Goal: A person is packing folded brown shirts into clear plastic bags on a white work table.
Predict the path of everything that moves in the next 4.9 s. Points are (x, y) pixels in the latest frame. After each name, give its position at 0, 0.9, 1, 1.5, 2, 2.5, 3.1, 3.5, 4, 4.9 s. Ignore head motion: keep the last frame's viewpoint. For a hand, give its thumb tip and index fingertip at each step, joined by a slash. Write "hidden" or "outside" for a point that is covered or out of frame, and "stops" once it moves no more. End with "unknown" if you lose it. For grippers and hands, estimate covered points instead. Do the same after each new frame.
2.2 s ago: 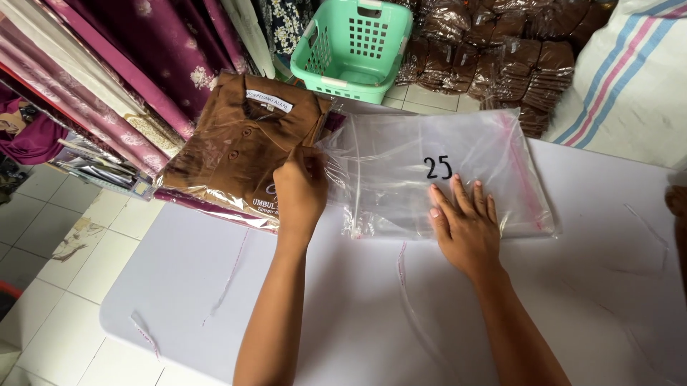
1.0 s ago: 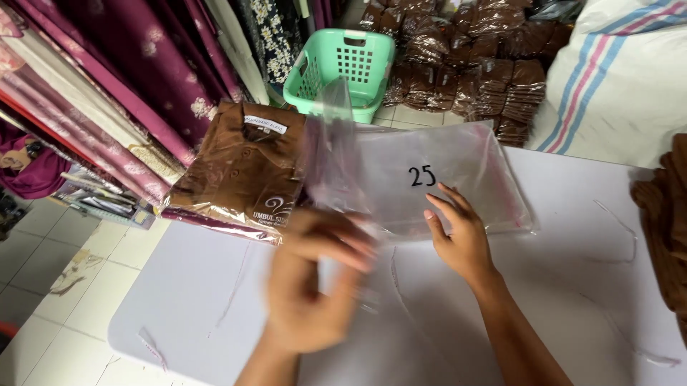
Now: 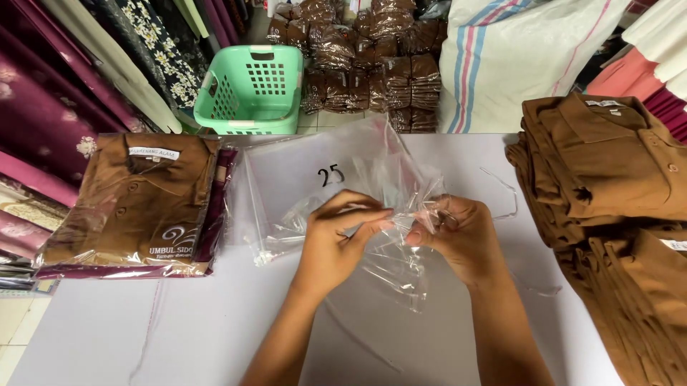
clear plastic bag: (381, 220) (368, 175) (352, 167) (330, 210) (340, 167) (349, 195) (324, 188) (307, 203) (292, 224) (348, 229)
left hand: (390, 222)/(392, 214) (331, 190)/(335, 187) (321, 194)/(322, 192) (360, 250)/(367, 232) (370, 228)/(345, 197) (315, 174)/(317, 154) (360, 190)/(270, 142) (256, 163)/(269, 131) (323, 194)/(215, 143) (336, 181)/(314, 162)
right hand: (397, 236)/(413, 222) (384, 217)/(406, 196) (392, 220)/(389, 200) (381, 216)/(374, 212) (390, 242)/(411, 213) (379, 273)/(377, 266) (381, 274)/(381, 270) (372, 284)/(360, 290) (372, 281)/(360, 285) (395, 259)/(394, 255)

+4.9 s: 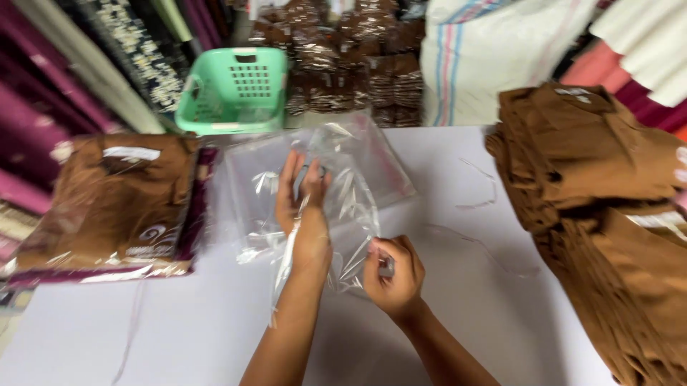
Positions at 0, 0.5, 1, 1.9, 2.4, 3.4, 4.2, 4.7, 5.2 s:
clear plastic bag: (327, 214) (323, 251) (334, 237) stops
folded brown polo shirt: (649, 279) (649, 279) (649, 279) outside outside outside outside (445, 308) (320, 355)
left hand: (317, 170)/(295, 153) (436, 359)/(434, 334) (626, 354)/(615, 346) outside/(668, 361) outside/(606, 292) outside/(654, 241) outside/(658, 259) (362, 260)/(382, 259) (206, 334)/(255, 293)
right hand: (377, 245)/(376, 241) (400, 254)/(418, 223) outside outside outside outside outside (538, 275)/(506, 264) (417, 299)/(402, 298)

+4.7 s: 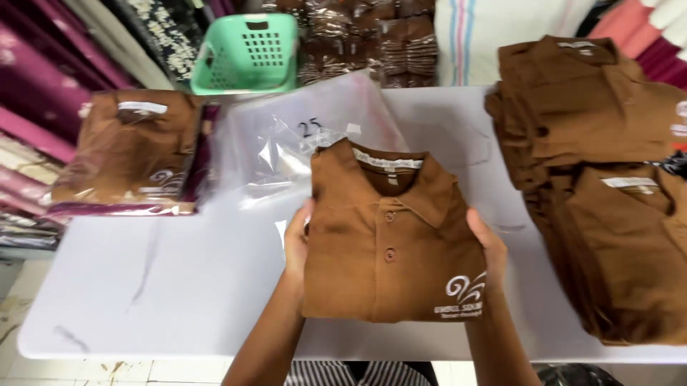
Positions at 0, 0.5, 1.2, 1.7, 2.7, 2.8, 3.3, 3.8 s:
folded brown polo shirt: (389, 238) (288, 287) (255, 272) (274, 252) (279, 260) (269, 272) (274, 257) (419, 218)
left hand: (316, 199)/(339, 204) (171, 258)/(218, 227) (138, 255)/(189, 208) (246, 237)/(223, 199) (244, 239)/(220, 197) (264, 238)/(258, 215) (206, 221)/(248, 184) (240, 235)/(270, 197)
right hand: (469, 209)/(446, 204) (377, 249)/(364, 249) (278, 246)/(299, 204) (272, 250)/(289, 191) (261, 237)/(272, 174) (249, 252)/(252, 193) (259, 264)/(274, 190) (403, 222)/(433, 168)

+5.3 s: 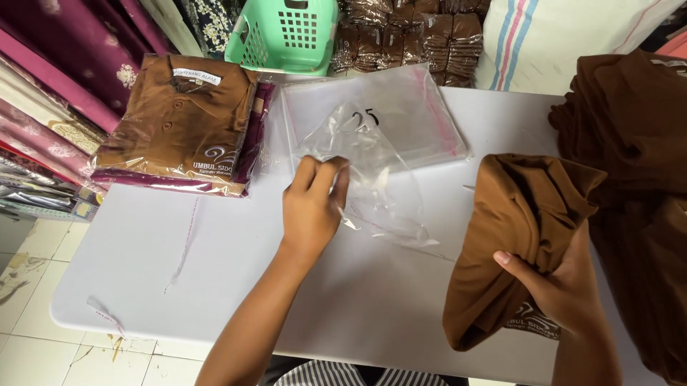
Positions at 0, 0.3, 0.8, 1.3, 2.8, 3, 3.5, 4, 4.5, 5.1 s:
clear plastic bag: (365, 177) (402, 206) (334, 166) (345, 127) (376, 116) (377, 125) (395, 139) (388, 127) (393, 152) (407, 146)
folded brown polo shirt: (517, 247) (529, 257) (515, 253) (508, 256) (416, 239) (420, 238) (400, 230) (387, 253) (395, 260) (395, 250)
left hand: (339, 168)/(343, 163) (370, 192)/(364, 169) (304, 175)/(285, 191) (314, 153)/(302, 156) (380, 164)/(389, 159) (364, 183)/(378, 173) (390, 215)/(404, 206) (348, 189)/(351, 162) (377, 225)/(393, 204) (374, 229)/(399, 215)
right hand: (500, 252)/(545, 193) (509, 261)/(554, 198) (497, 258)/(538, 202) (488, 262)/(523, 208) (408, 237)/(406, 195) (408, 227)/(417, 166) (386, 215)/(409, 157) (378, 258)/(396, 210) (384, 265)/(401, 209) (392, 242)/(411, 192)

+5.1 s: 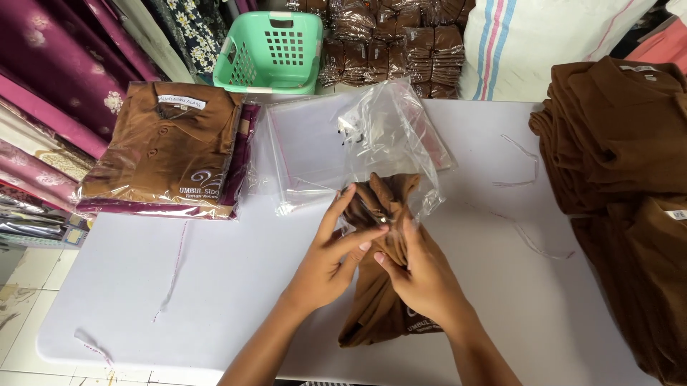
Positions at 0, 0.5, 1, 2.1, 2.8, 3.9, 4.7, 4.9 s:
clear plastic bag: (389, 161) (382, 160) (352, 160) (340, 157) (374, 175) (361, 174) (362, 187) (370, 178)
folded brown polo shirt: (383, 263) (382, 249) (371, 244) (367, 281) (372, 257) (368, 238) (379, 237) (377, 234)
left hand: (361, 244)/(383, 229) (352, 231)/(354, 203) (329, 217)/(314, 186) (324, 211)/(311, 173) (340, 252)/(319, 192) (348, 245)/(345, 230) (348, 275)/(354, 280) (335, 276)/(343, 279)
right hand: (380, 255)/(397, 205) (381, 237)/(394, 201) (353, 219)/(382, 161) (361, 265)/(372, 211) (368, 249)/(385, 194) (340, 217)/(359, 149) (375, 222)/(390, 176) (374, 220)/(387, 180)

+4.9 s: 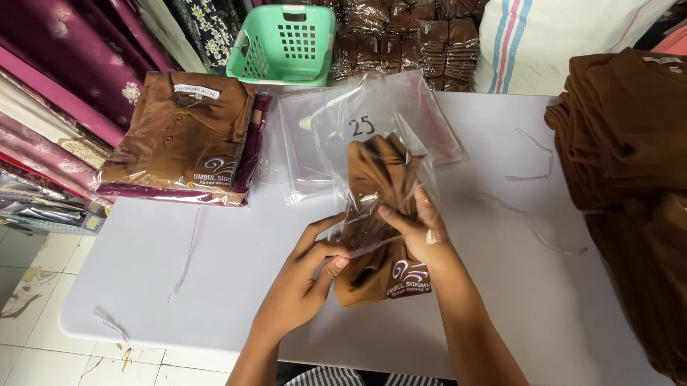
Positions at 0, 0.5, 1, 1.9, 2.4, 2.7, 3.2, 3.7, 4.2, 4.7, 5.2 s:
clear plastic bag: (378, 166) (372, 185) (370, 185) (370, 200) (371, 202) (366, 209) (366, 212) (372, 219) (378, 223) stops
folded brown polo shirt: (383, 223) (378, 222) (373, 226) (374, 231) (378, 233) (374, 236) (372, 244) (375, 247) (376, 257) stops
left hand: (340, 260)/(348, 263) (338, 265)/(350, 262) (348, 267)/(328, 267) (331, 265)/(316, 245) (326, 264)/(331, 258) (340, 270)/(323, 234) (326, 237)/(312, 223) (332, 223)/(323, 203) (339, 147)/(338, 146) (326, 127)/(327, 131) (328, 120)/(328, 127)
right hand: (381, 209)/(395, 169) (367, 203)/(378, 148) (365, 209)/(393, 185) (380, 278)/(374, 245) (424, 234)/(422, 224) (422, 236)/(425, 224) (418, 242)/(427, 229) (415, 222)/(422, 205) (433, 154)/(430, 165) (446, 126)/(444, 131) (410, 146)/(416, 151)

